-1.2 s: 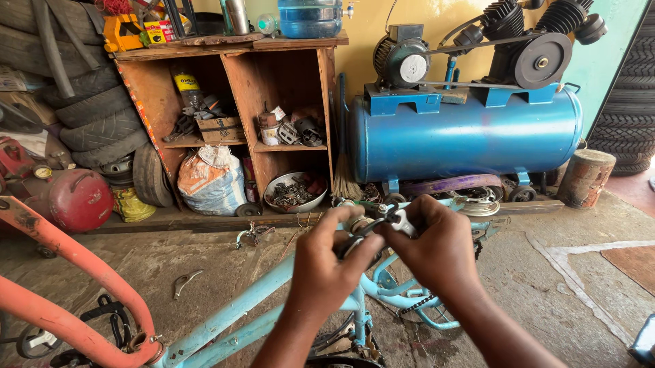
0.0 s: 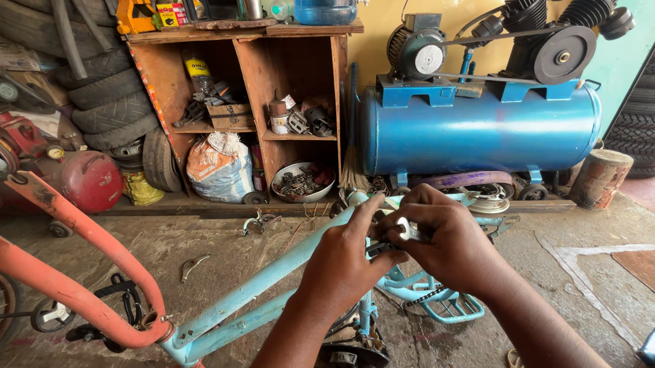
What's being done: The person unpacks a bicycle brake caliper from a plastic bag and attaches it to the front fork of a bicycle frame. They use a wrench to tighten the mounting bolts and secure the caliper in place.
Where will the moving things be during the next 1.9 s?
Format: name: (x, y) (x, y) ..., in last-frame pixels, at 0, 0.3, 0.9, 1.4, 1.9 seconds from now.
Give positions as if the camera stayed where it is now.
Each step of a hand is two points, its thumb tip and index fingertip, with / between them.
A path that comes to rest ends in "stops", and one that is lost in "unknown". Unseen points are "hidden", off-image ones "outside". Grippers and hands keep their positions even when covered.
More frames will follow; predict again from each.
black bicycle brake caliper: (376, 243) (375, 239) (375, 232) (366, 224) (367, 220)
left hand: (406, 257)/(380, 195) (405, 248)/(378, 180) (335, 196)/(333, 184) (344, 198)/(346, 186) (344, 194)/(343, 178)
right hand: (390, 240)/(383, 222) (384, 236)/(400, 221) (416, 201)/(404, 237) (395, 234)/(388, 224) (397, 228)/(389, 225)

